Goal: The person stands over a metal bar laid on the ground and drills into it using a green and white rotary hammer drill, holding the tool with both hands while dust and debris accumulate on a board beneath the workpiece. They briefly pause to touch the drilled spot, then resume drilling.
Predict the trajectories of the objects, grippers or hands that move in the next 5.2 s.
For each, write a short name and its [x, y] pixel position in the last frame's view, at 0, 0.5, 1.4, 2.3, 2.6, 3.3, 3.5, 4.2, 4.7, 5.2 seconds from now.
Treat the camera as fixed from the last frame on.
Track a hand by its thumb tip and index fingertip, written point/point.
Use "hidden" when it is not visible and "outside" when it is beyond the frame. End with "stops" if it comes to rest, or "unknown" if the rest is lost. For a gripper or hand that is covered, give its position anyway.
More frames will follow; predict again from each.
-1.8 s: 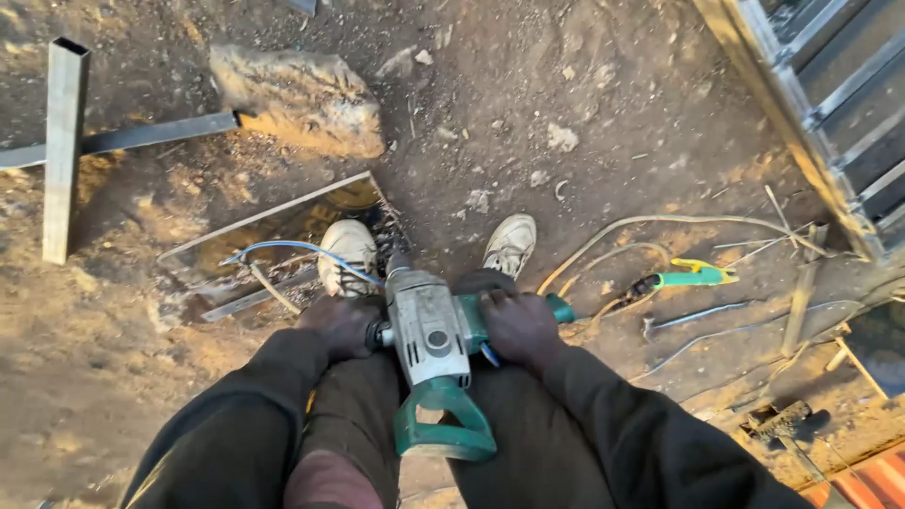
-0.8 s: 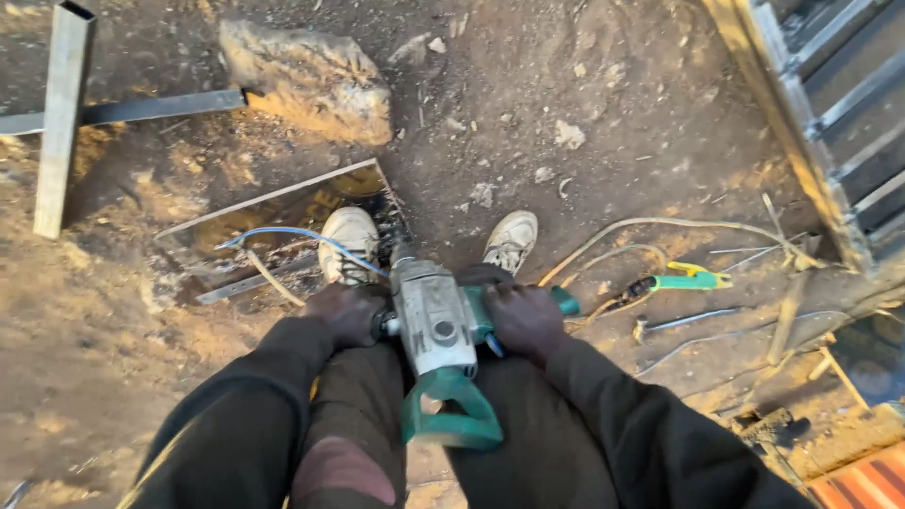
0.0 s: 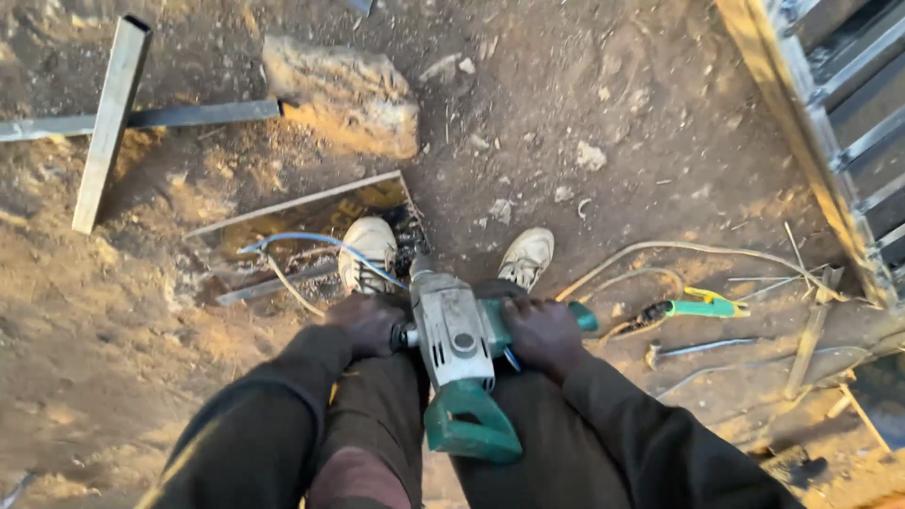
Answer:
left hand: [392, 349]/[389, 330] [388, 349]/[385, 330] [401, 346]/[393, 331] [397, 355]/[386, 336] [397, 348]/[391, 335] [403, 325]/[385, 330] [394, 346]/[383, 335] [404, 344]/[390, 338] [404, 344]/[392, 337] [401, 361]/[390, 339]
right hand: [516, 320]/[511, 306] [508, 322]/[507, 308] [515, 321]/[511, 305] [509, 323]/[505, 311] [511, 321]/[507, 309] [507, 320]/[505, 309] [506, 321]/[503, 306] [511, 319]/[509, 311] [497, 317]/[493, 305] [509, 319]/[505, 311]

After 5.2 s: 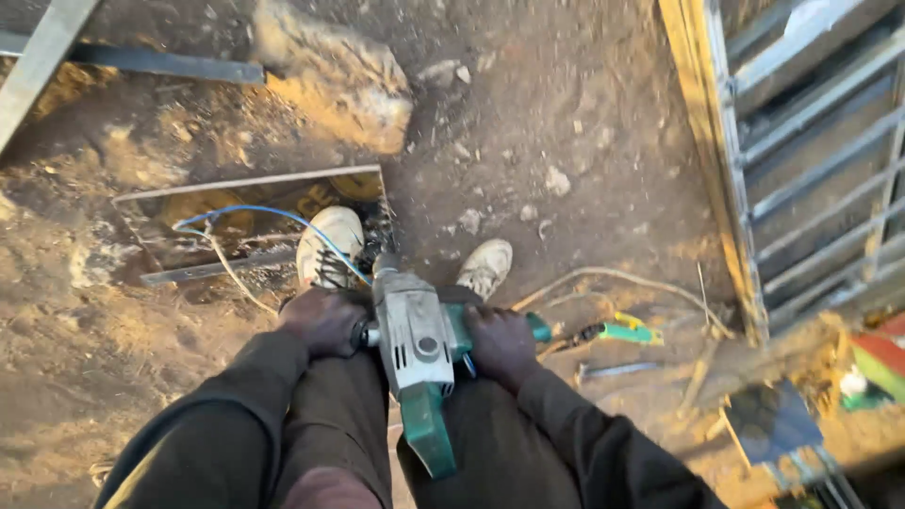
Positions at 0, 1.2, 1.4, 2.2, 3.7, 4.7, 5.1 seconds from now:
green and white power drill: [421, 342] [580, 437] [714, 493] [501, 411] [378, 359] stops
left hand: [358, 358]/[347, 335] [507, 457]/[487, 436] [643, 484]/[630, 484] [426, 426]/[417, 418] [300, 351]/[298, 350] [351, 349]/[310, 312] [305, 371]/[313, 336]
right hand: [474, 323]/[470, 315] [614, 427]/[602, 375] [727, 481]/[728, 431] [530, 402]/[526, 355] [438, 344]/[431, 324] [437, 333]/[430, 313] [439, 332]/[434, 314]

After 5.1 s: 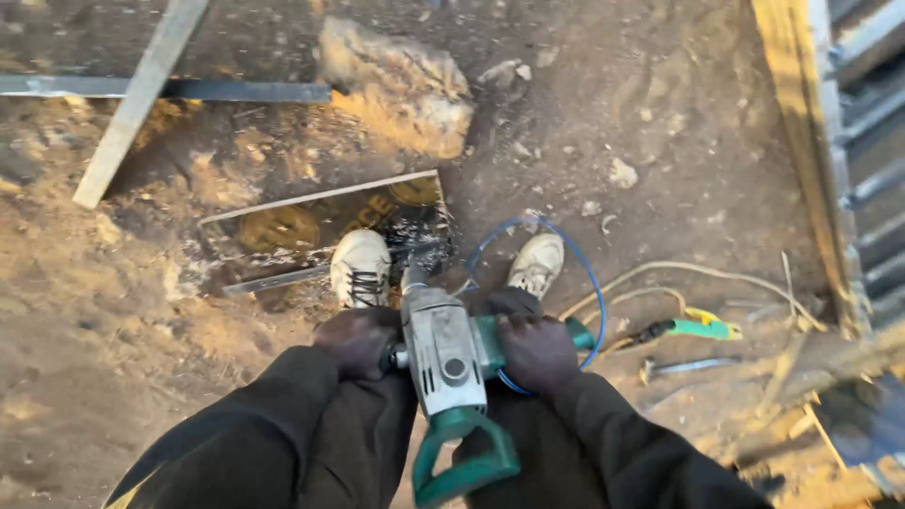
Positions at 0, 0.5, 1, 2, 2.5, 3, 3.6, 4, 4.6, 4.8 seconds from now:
left hand: [379, 381]/[384, 346] [382, 391]/[386, 348] [386, 383]/[394, 343] [383, 386]/[392, 345] [390, 390]/[390, 349] [389, 384]/[386, 348] [403, 387]/[397, 340] [385, 377]/[391, 342] [388, 383]/[388, 350] [395, 380]/[391, 348]

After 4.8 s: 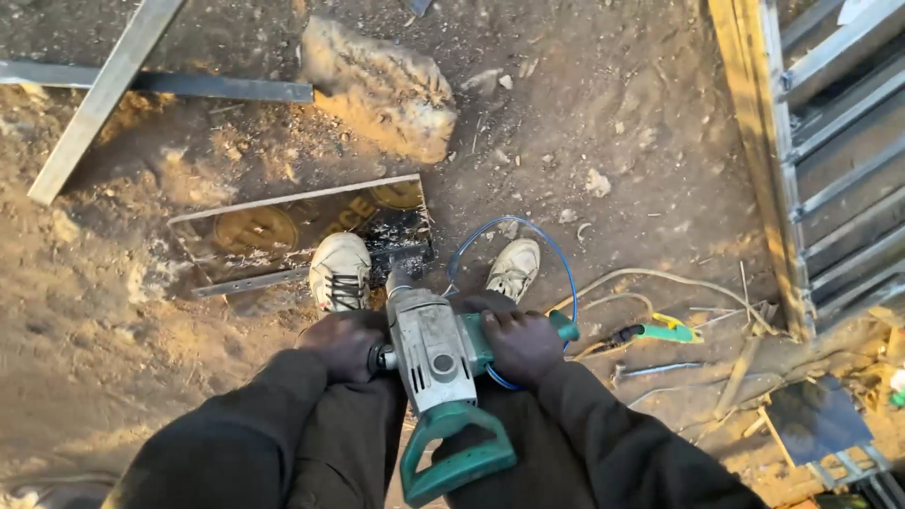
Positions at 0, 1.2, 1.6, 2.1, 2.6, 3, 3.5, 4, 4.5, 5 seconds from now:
green and white power drill: [437, 358] [438, 354] [436, 355] [437, 353] [436, 357] [436, 357] [445, 364] [433, 348] [428, 351] [416, 353]
left hand: [373, 379]/[369, 348] [373, 373]/[370, 347] [375, 380]/[371, 345] [373, 385]/[371, 346] [370, 375]/[372, 334] [376, 380]/[373, 346] [360, 377]/[361, 361] [362, 370]/[351, 344] [350, 359]/[339, 351] [348, 348]/[340, 349]
right hand: [489, 337]/[486, 317] [490, 337]/[485, 317] [490, 335]/[487, 319] [487, 335]/[485, 317] [487, 338]/[483, 323] [491, 337]/[485, 324] [501, 365]/[489, 327] [484, 340]/[477, 315] [481, 344]/[474, 319] [474, 341]/[470, 318]

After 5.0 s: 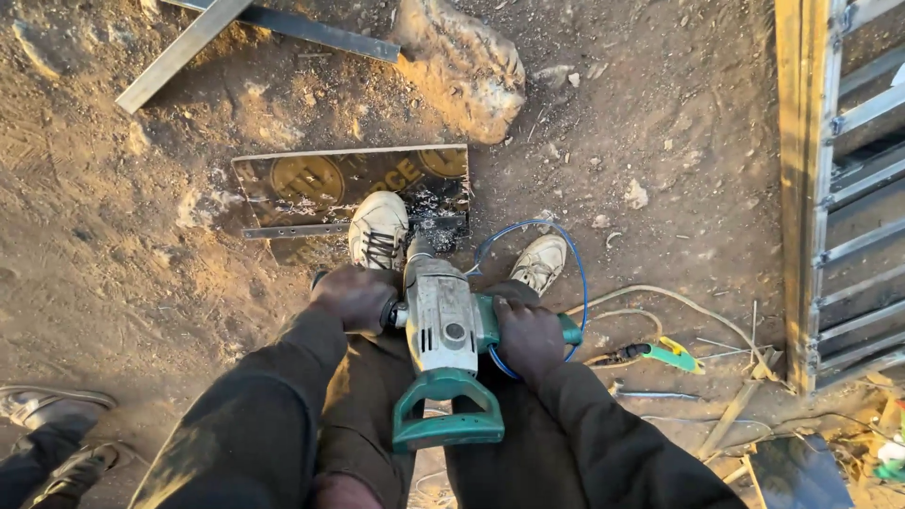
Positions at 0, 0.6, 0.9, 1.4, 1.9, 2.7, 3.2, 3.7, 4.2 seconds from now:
left hand: [383, 308]/[374, 309] [385, 348]/[383, 315] [393, 345]/[398, 313] [381, 353]/[385, 319] [387, 345]/[388, 317] [390, 335]/[389, 315] [389, 330]/[392, 309] [393, 339]/[395, 312] [386, 338]/[390, 316]

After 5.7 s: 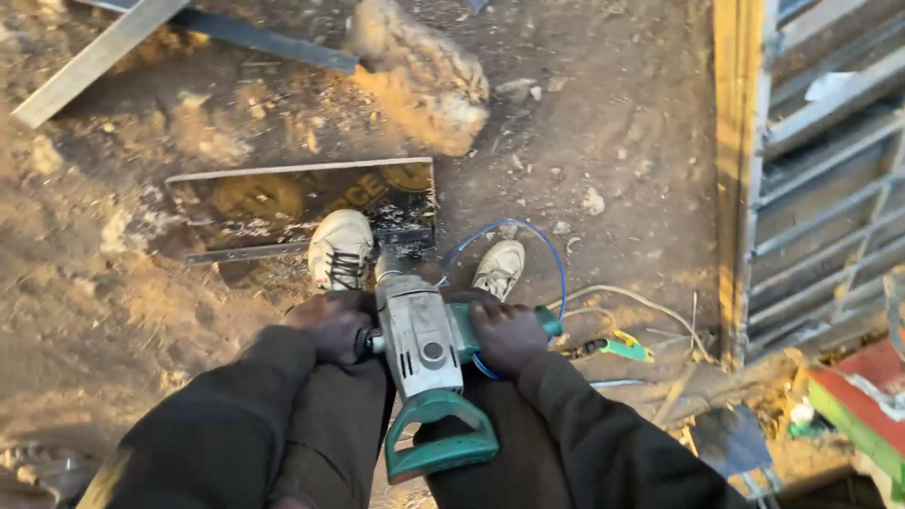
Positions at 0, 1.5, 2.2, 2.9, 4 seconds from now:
green and white power drill: [426, 345] [426, 344] [428, 338] [458, 364] [398, 351]
left hand: [355, 353]/[360, 330] [356, 364]/[361, 331] [378, 346]/[362, 323] [372, 364]/[362, 361] [320, 363]/[311, 347]
right hand: [483, 329]/[478, 310] [482, 327]/[477, 309] [481, 326]/[474, 315] [516, 353]/[504, 329] [450, 337]/[439, 324]

